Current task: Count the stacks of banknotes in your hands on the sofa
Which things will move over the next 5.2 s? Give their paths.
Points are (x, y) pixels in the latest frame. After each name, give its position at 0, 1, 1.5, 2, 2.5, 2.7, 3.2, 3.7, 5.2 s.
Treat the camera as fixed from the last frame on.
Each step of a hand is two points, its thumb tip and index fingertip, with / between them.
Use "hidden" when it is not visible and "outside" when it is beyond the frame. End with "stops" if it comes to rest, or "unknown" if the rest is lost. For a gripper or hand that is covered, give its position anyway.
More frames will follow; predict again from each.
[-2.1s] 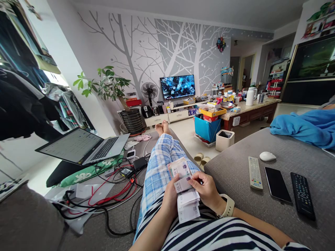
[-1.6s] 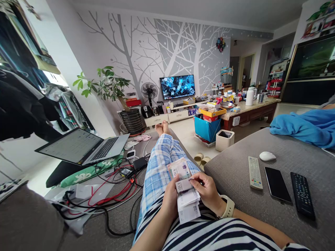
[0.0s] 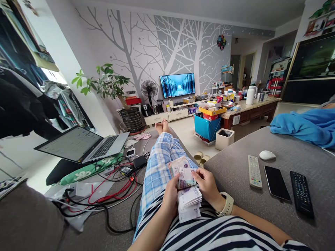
right hand: (192, 172)/(197, 181) (191, 177)/(192, 183) (190, 177)/(192, 183) (193, 177)/(193, 185) (193, 173)/(196, 181) (193, 172)/(197, 180) (192, 172)/(198, 181) (192, 174)/(198, 183) (195, 175)/(196, 189)

